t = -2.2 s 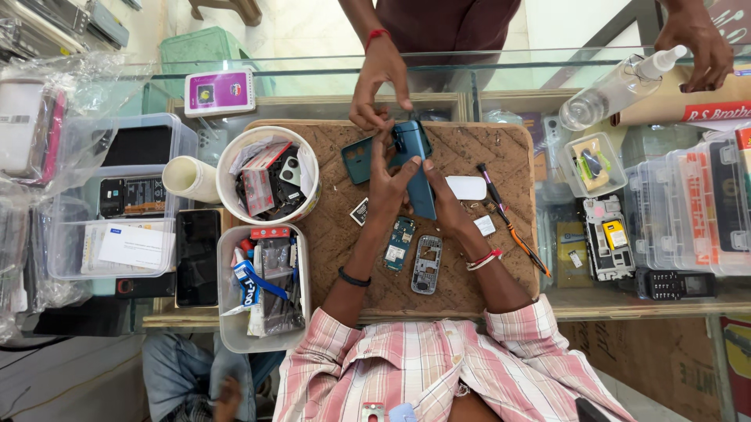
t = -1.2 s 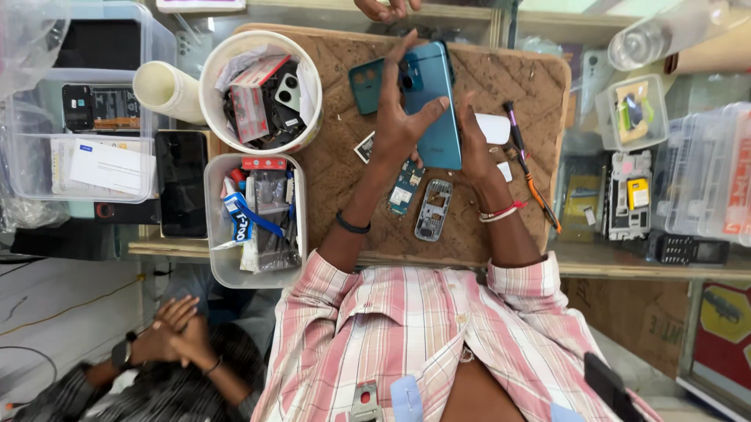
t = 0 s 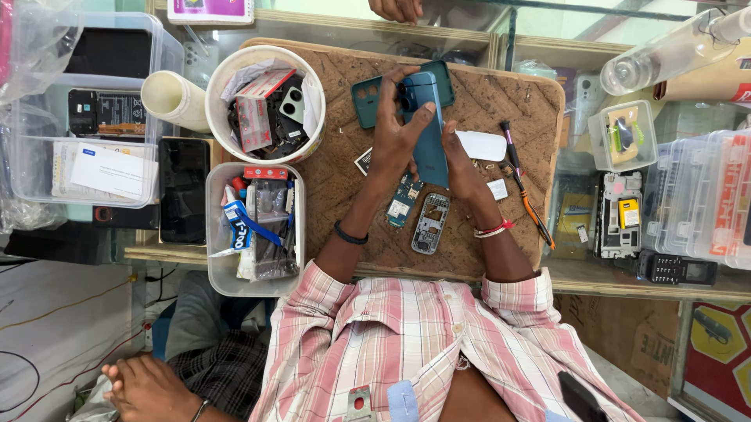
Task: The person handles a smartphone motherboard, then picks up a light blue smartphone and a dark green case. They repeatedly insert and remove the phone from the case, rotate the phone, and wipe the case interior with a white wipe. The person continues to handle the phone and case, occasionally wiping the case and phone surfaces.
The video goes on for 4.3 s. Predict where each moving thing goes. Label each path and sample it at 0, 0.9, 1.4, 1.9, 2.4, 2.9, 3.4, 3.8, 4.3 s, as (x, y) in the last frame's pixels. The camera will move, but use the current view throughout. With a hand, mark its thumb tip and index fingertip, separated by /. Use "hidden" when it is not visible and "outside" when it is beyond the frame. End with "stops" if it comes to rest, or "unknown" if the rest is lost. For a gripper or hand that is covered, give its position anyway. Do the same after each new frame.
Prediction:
light blue smartphone: (426, 128) (431, 123) (432, 102) (449, 103) (454, 82) (451, 77) (459, 94) (464, 97) (445, 104)
left hand: (431, 109)/(415, 74) (436, 122)/(417, 61) (406, 92)/(426, 72) (424, 98)/(428, 93) (425, 97)/(430, 88) (396, 100)/(407, 92) (393, 111)/(408, 90) (400, 112)/(413, 92) (425, 113)/(429, 92)
right hand: (455, 127)/(413, 140) (461, 116)/(418, 130) (426, 123)/(454, 77) (445, 110)/(462, 80) (469, 96)/(456, 96) (471, 93)/(455, 92) (484, 95)/(463, 96) (482, 95)/(464, 98) (465, 113)/(449, 108)

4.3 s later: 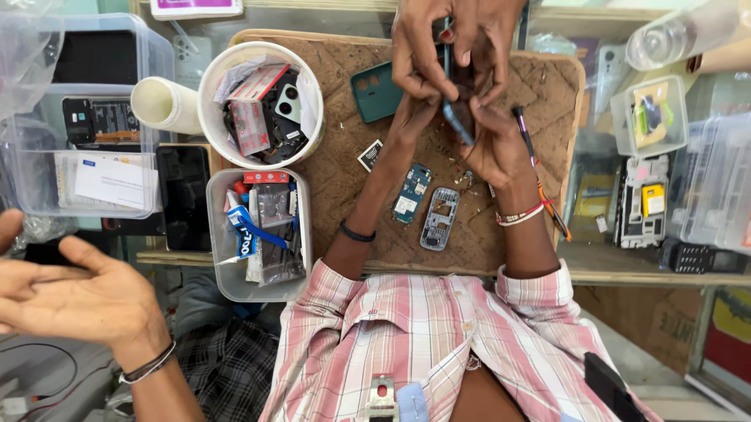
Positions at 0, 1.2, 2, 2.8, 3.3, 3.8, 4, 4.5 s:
light blue smartphone: (453, 88) (385, 97) (413, 99) (440, 101) (450, 116) (457, 108) (461, 97) (445, 83)
left hand: (430, 101)/(435, 73) (379, 78)/(368, 44) (395, 83)/(392, 51) (420, 98)/(411, 62) (421, 94)/(415, 60) (402, 88)/(405, 59) (397, 91)/(403, 58) (390, 83)/(392, 50)
right hand: (475, 99)/(457, 93) (397, 166)/(401, 131) (413, 144)/(429, 118) (436, 133)/(456, 113) (462, 133)/(474, 116) (506, 123)/(495, 128) (532, 110)/(514, 132) (479, 87)/(478, 97)

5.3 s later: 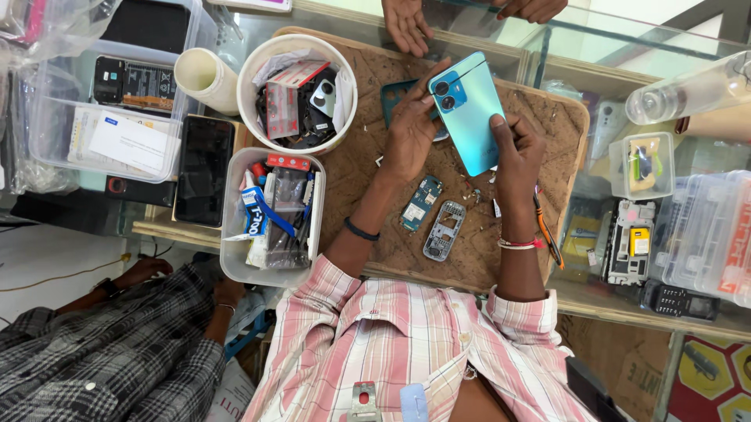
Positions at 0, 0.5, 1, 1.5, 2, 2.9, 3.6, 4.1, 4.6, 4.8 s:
light blue smartphone: (469, 114) (457, 120) (449, 123) (444, 121) (458, 143) (480, 128) (475, 128) (472, 125) (455, 127) (451, 131)
left hand: (427, 98)/(443, 64) (419, 92)/(446, 55) (413, 85)/(438, 42) (417, 78)/(450, 47) (446, 121)/(450, 82) (446, 104)/(444, 87) (441, 102)/(439, 89) (436, 94)/(432, 85) (418, 86)/(446, 66) (417, 86)/(458, 64)
right hand: (496, 118)/(486, 126) (481, 127)/(468, 138) (470, 128)/(456, 134) (465, 128)/(448, 125) (449, 162)/(446, 125) (520, 118)/(462, 108) (509, 119)/(469, 115) (507, 120)/(470, 122) (490, 119)/(457, 130) (484, 120)/(451, 131)

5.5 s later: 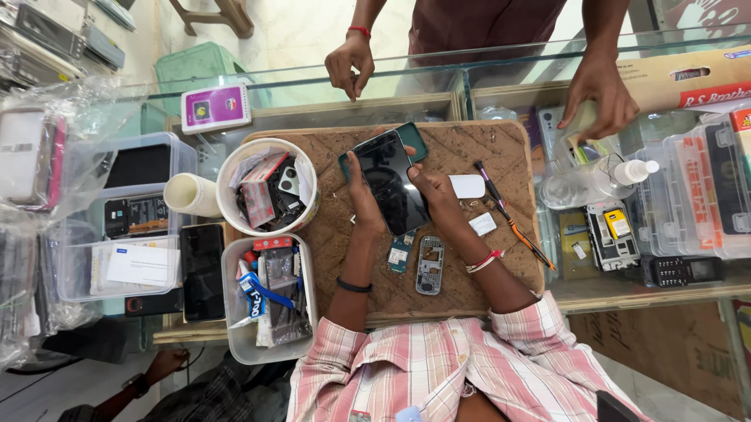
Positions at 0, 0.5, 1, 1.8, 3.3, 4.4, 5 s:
light blue smartphone: (391, 183) (403, 166) (382, 174) (387, 184) (401, 193) (405, 197) (406, 199)
left hand: (349, 152)/(385, 128) (371, 151)/(375, 135) (369, 151)/(369, 124) (364, 154)/(394, 131) (383, 159)/(421, 143) (390, 166)/(426, 151) (404, 176)/(422, 145)
right hand: (414, 170)/(418, 201) (421, 166)/(419, 186) (401, 188)/(393, 181) (414, 179)/(424, 183) (424, 172)/(431, 170) (429, 172)/(434, 167) (415, 183)/(416, 172)

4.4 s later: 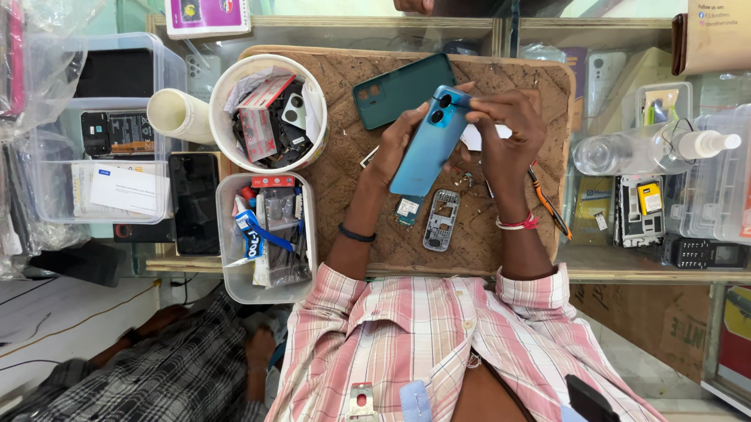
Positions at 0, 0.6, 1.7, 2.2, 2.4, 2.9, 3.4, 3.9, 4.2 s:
left hand: (420, 101)/(464, 86) (434, 114)/(460, 77) (434, 112)/(461, 75) (432, 109)/(460, 74) stops
right hand: (464, 113)/(472, 107) (445, 124)/(450, 112) (446, 124)/(449, 109) (446, 122)/(449, 109) (446, 125)/(448, 114) (448, 123)/(452, 107) (447, 122)/(451, 108) (448, 121)/(451, 112) (454, 123)/(451, 114)

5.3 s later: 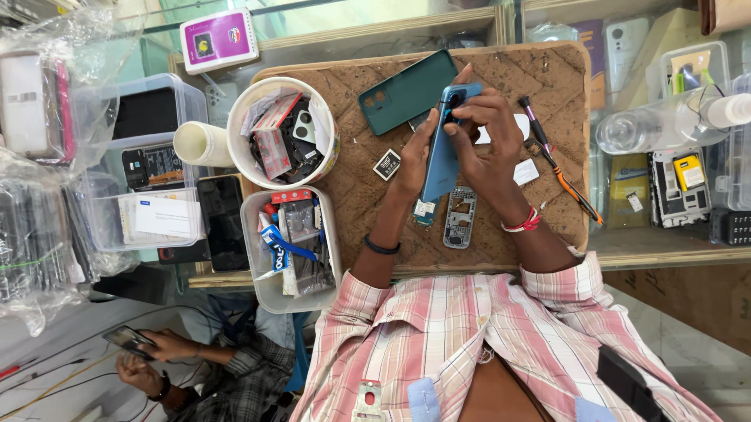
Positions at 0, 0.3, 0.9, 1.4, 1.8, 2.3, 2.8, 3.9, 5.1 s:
light blue smartphone: (449, 142) (447, 140) (440, 139) (450, 123) (460, 119) (439, 139) (440, 140) (443, 125) (447, 126)
left hand: (431, 109)/(461, 77) (442, 119)/(458, 73) (408, 104)/(439, 62) (446, 122)/(450, 76) (448, 125)/(456, 81) (410, 106)/(441, 65) (410, 106)/(454, 80) (403, 111)/(411, 85) (408, 111)/(415, 89)
right hand: (447, 123)/(457, 112) (454, 122)/(462, 121) (481, 113)/(483, 128) (457, 123)/(466, 125) (476, 133)/(481, 142) (482, 110)/(486, 117) (478, 101)/(486, 97) (440, 124)/(445, 120) (441, 126)/(443, 118)

